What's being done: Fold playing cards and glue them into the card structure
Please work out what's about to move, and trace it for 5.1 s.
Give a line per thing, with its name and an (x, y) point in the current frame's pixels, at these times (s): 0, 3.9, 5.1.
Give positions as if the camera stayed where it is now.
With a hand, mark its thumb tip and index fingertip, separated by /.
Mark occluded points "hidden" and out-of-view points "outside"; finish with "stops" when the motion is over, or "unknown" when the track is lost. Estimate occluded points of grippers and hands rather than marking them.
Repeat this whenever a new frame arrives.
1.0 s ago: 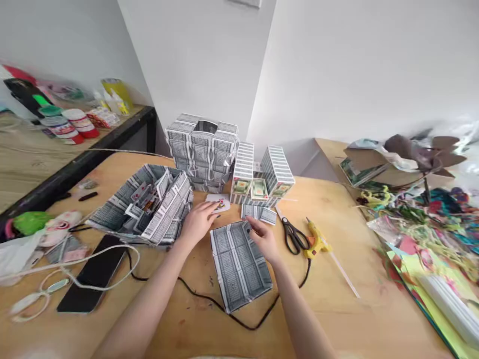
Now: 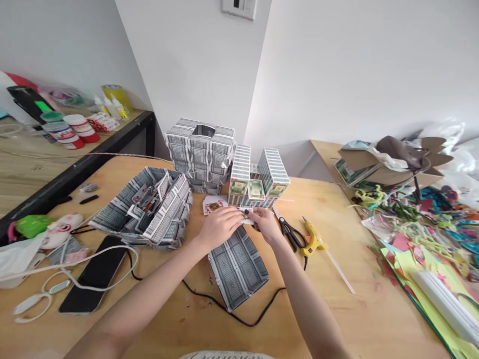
left hand: (241, 224)/(246, 218) (234, 226)/(240, 220) (228, 225)/(235, 222)
right hand: (247, 212)/(250, 216) (247, 220)/(244, 214) (249, 228)/(240, 226)

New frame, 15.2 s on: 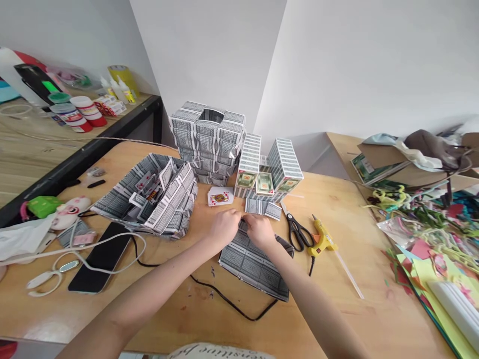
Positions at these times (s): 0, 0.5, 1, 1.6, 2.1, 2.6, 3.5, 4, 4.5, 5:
shallow playing-card tray: (254, 259) (255, 259) (255, 260) (256, 264) (253, 263) (251, 263) (249, 267) stops
left hand: (236, 219)/(239, 221) (232, 222)/(240, 218) (233, 222)/(238, 220) (235, 223)/(239, 223) (230, 229)/(233, 225) (229, 225)/(235, 223) (230, 227)/(237, 222) (227, 233)/(239, 213) (230, 230)/(232, 231) (231, 229)/(235, 230)

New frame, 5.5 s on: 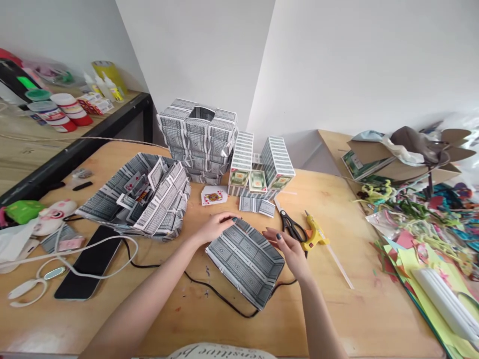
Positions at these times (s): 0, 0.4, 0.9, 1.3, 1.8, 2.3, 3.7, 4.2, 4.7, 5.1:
shallow playing-card tray: (245, 261) (243, 261) (243, 260) (244, 260) (244, 246) (240, 237) (230, 254) stops
yellow hot glue gun: (314, 232) (314, 232) (314, 232) (314, 232) (314, 232) (314, 232) (314, 232) (314, 235) (313, 236) (294, 227)
left hand: (233, 222)/(241, 218) (237, 219)/(241, 219) (238, 219)/(241, 219) (239, 217)/(243, 225) (219, 220)/(228, 213) (213, 214)/(223, 207) (218, 222)/(221, 209) (211, 215)/(216, 208) (213, 214)/(216, 210) (213, 214)/(217, 212)
right hand: (278, 236)/(266, 231) (267, 239)/(259, 242) (264, 235)/(256, 238) (262, 235)/(258, 244) (286, 237)/(278, 226) (274, 228)/(270, 223) (255, 218)/(244, 212) unknown

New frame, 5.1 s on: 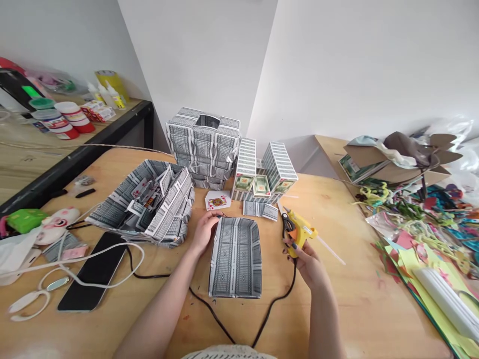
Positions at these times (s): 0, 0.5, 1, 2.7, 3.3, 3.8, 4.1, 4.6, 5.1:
shallow playing-card tray: (236, 256) (236, 257) (236, 258) (238, 267) (236, 269) (236, 271) (233, 269) (226, 243) (214, 243)
yellow hot glue gun: (299, 229) (291, 230) (287, 230) (269, 224) (272, 224) (271, 227) (264, 226) (286, 191) (282, 209)
left hand: (218, 218)/(222, 216) (219, 219)/(223, 217) (221, 220)/(225, 218) (228, 226)/(229, 212) (246, 229)/(245, 220) (236, 225)/(238, 219) (234, 218)/(235, 219) (234, 193)/(234, 194) (226, 196)/(226, 194)
right hand: (294, 246)/(291, 238) (286, 246)/(285, 237) (285, 242)/(282, 244) (257, 235)/(256, 227) (256, 234)/(256, 231) (256, 238)/(255, 235) (249, 237)/(246, 231) (265, 205)/(265, 197) (270, 211)/(264, 208)

